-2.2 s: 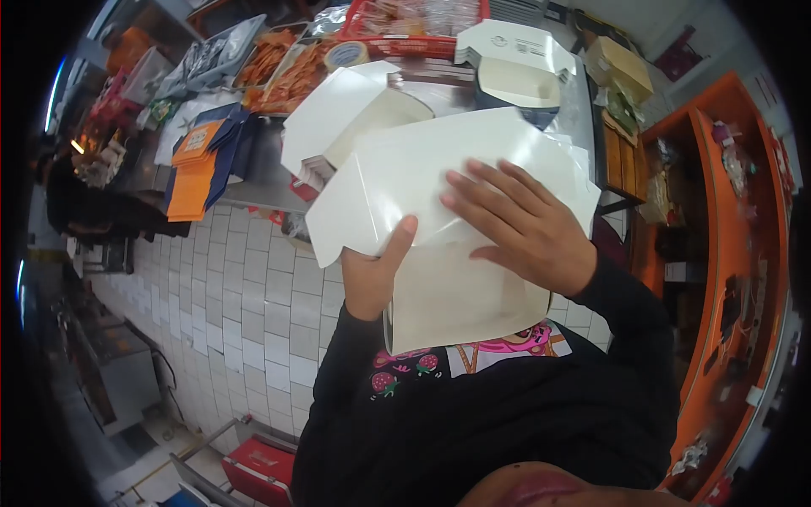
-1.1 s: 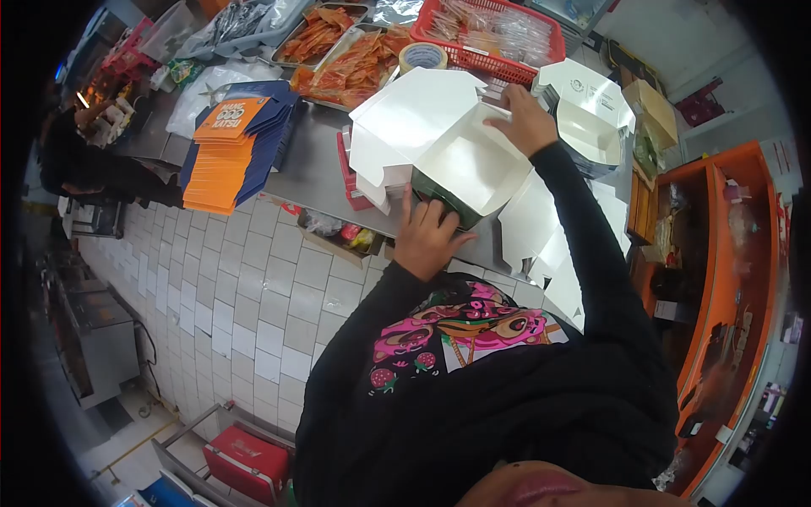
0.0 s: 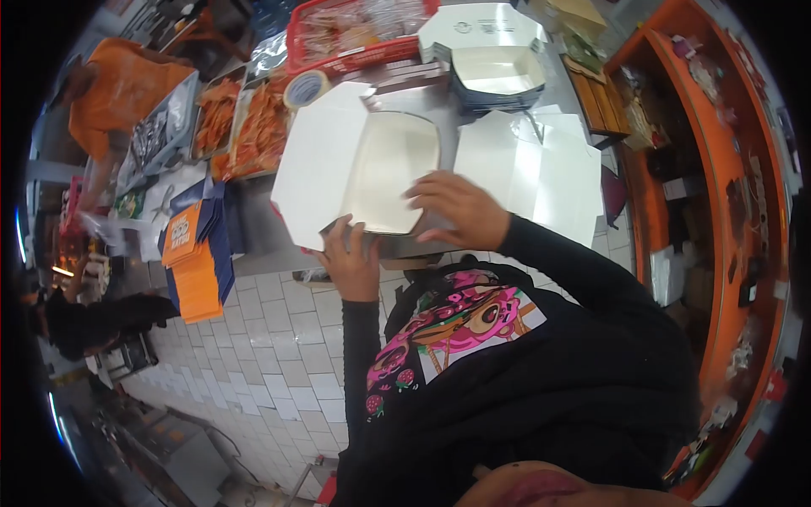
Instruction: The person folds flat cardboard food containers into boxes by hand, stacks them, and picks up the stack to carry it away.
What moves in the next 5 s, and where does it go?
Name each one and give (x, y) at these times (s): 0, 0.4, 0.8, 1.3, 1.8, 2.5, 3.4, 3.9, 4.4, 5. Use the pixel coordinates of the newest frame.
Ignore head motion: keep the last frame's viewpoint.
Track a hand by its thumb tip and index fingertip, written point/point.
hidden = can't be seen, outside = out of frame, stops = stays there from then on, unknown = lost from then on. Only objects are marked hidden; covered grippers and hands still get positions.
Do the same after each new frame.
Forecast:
red and green cardboard food box: (532, 171) (537, 179) (566, 186) (589, 214) (600, 217) (593, 174) (621, 238) (621, 255) (621, 242) (593, 251)
left hand: (375, 241)/(361, 222) (486, 239)/(487, 214) (534, 203)/(526, 200) (581, 232)/(572, 224) (594, 233)/(578, 216) (517, 211)/(496, 172) (587, 243)/(574, 237) (593, 251)/(581, 250) (587, 258)/(581, 259) (552, 265)/(543, 244)
right hand: (427, 242)/(418, 207) (569, 240)/(567, 223) (597, 196)/(595, 197) (628, 219)/(623, 195) (633, 210)/(643, 202) (650, 204)/(639, 189) (619, 236)/(615, 233) (623, 247)/(621, 242) (618, 252)/(618, 245) (614, 263)/(618, 249)

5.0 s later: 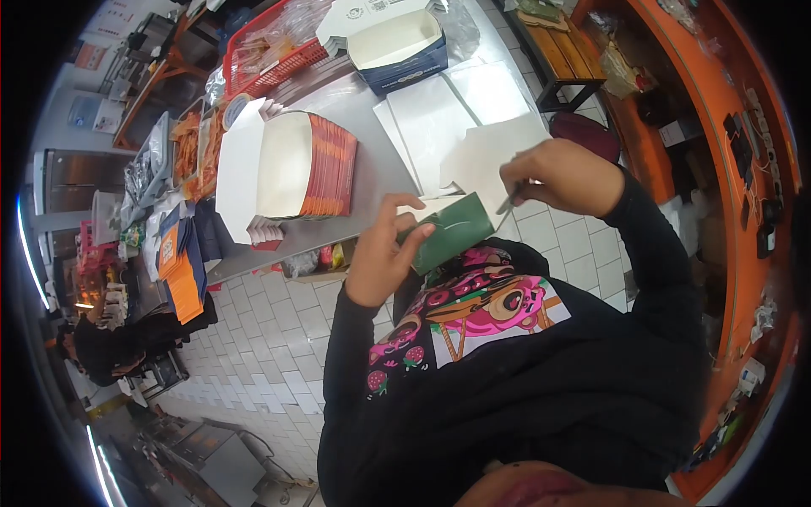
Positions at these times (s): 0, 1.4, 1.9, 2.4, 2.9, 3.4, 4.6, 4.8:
red and green cardboard food box: (471, 200) (408, 200) (260, 191) (253, 168) (247, 166) (262, 165) (317, 116) hidden
stack of nested red and green food boxes: (304, 170) (304, 170) (304, 170) (304, 170) (304, 170) (262, 185) (328, 143) (299, 186)
left hand: (425, 225)/(412, 203) (358, 203)/(344, 189) (239, 257)/(241, 242) (310, 226)/(291, 224) (314, 216)/(297, 213) (300, 226)/(271, 219) (332, 298)/(300, 292) (285, 370)/(278, 357)
right hand: (523, 212)/(521, 193) (452, 189)/(404, 164) (297, 112)/(269, 70) (281, 113)/(263, 110) (266, 215)/(282, 202) (293, 220)/(293, 208) (342, 116)/(364, 96) (307, 182)/(313, 177)

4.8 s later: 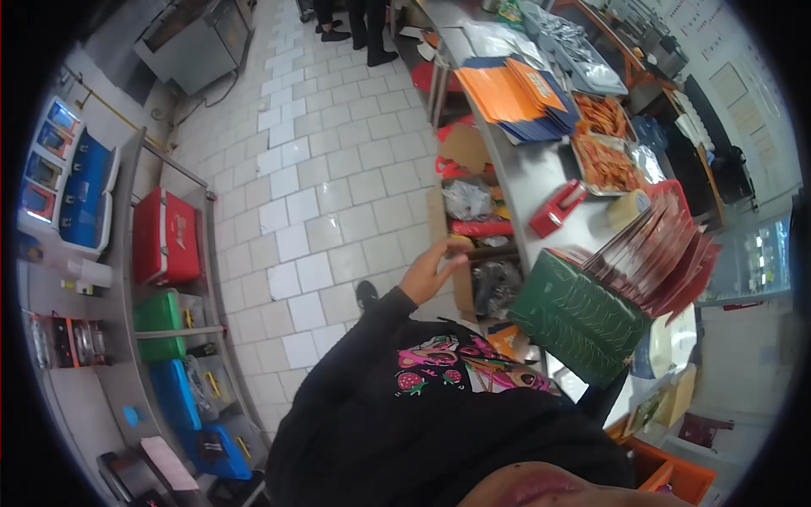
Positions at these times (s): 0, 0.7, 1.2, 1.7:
stack of nested red and green food boxes: (608, 294) (355, 177) (380, 100) (440, 67)
left hand: (460, 259)/(465, 243) (313, 159)/(324, 146) (307, 118)/(310, 127) (311, 155)/(311, 163)
right hand: (618, 312)/(612, 307) (380, 169)/(378, 177) (399, 95)/(401, 99) (430, 85)/(433, 88)

